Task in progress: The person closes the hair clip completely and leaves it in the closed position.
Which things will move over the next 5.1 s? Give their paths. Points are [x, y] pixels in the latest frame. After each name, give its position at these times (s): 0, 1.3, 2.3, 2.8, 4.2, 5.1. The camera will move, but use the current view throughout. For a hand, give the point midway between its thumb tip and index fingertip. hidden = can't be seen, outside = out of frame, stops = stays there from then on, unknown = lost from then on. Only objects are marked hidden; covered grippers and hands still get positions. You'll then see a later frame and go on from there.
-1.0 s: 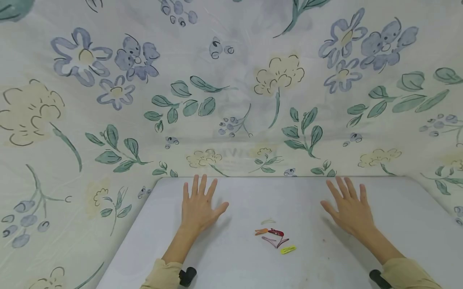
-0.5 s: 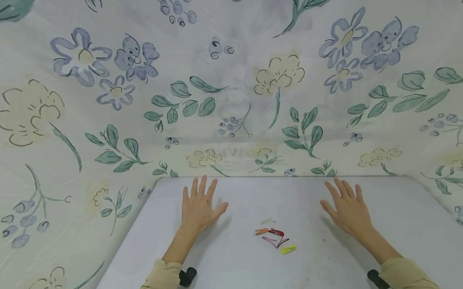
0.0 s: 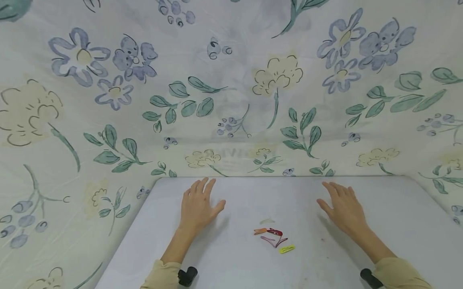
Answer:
left hand: [208, 189] [214, 192] [228, 201] [236, 204] [251, 214] [251, 220]
right hand: [309, 192] [293, 193] [281, 201] [274, 205] [259, 211] [258, 219]

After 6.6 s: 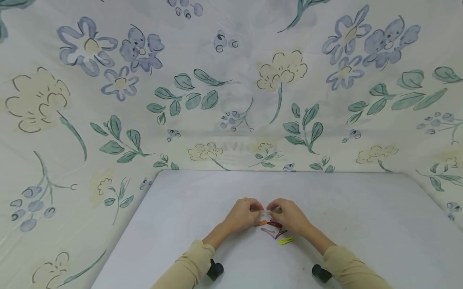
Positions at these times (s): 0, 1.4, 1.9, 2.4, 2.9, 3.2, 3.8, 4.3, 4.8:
cream white hair clip: [265, 212] [270, 210] [276, 241] [276, 241] [276, 241] [276, 241] [276, 241] [275, 244] [273, 245]
left hand: [249, 211] [253, 209] [252, 213] [253, 211] [253, 218] [254, 227] [257, 244] [257, 247] [254, 243]
right hand: [257, 210] [260, 210] [263, 211] [262, 210] [265, 216] [266, 223] [264, 236] [265, 239] [265, 240]

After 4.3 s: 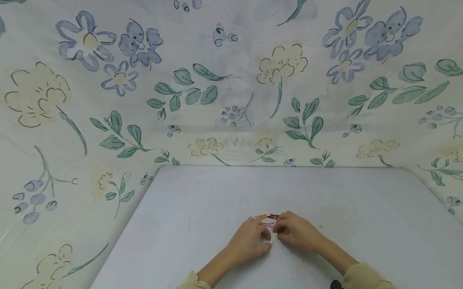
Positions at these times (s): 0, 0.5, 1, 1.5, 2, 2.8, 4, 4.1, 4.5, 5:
cream white hair clip: [273, 238] [272, 238] [271, 232] [270, 215] [269, 207] [266, 189] [261, 200] stops
left hand: [257, 241] [254, 237] [253, 230] [253, 217] [251, 207] [247, 190] [243, 199] stops
right hand: [264, 233] [265, 234] [263, 229] [262, 216] [261, 208] [258, 191] [255, 200] stops

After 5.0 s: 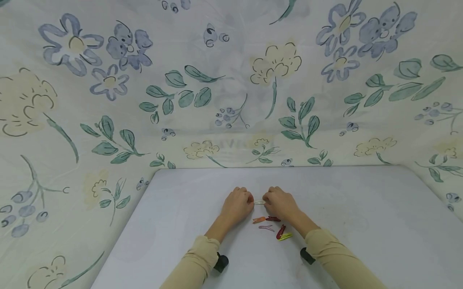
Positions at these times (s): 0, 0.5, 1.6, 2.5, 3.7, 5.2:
left hand: [240, 202] [240, 201] [248, 204] [257, 216] [257, 217] [257, 211]
right hand: [253, 202] [253, 202] [261, 207] [263, 217] [264, 219] [261, 213]

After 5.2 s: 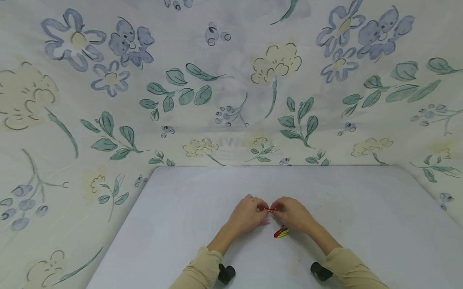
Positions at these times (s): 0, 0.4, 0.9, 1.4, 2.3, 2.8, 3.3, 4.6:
dark red hair clip: [270, 210] [268, 207] [262, 200] stops
left hand: [255, 209] [253, 207] [248, 200] stops
right hand: [260, 211] [258, 208] [253, 200] stops

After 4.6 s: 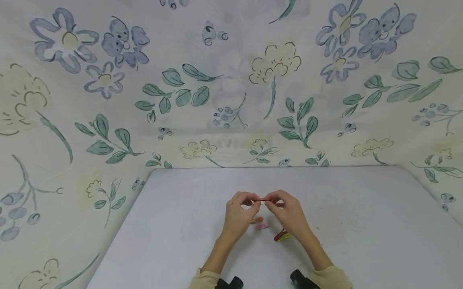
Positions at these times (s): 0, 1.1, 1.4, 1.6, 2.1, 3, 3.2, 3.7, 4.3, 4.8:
dark red hair clip: [263, 200] [264, 203] [265, 199] [267, 197] [274, 192] [277, 198] stops
left hand: [247, 200] [248, 202] [249, 199] [250, 197] [257, 192] [260, 198] stops
right hand: [253, 200] [254, 203] [255, 200] [257, 199] [264, 194] [269, 198] [269, 200] stops

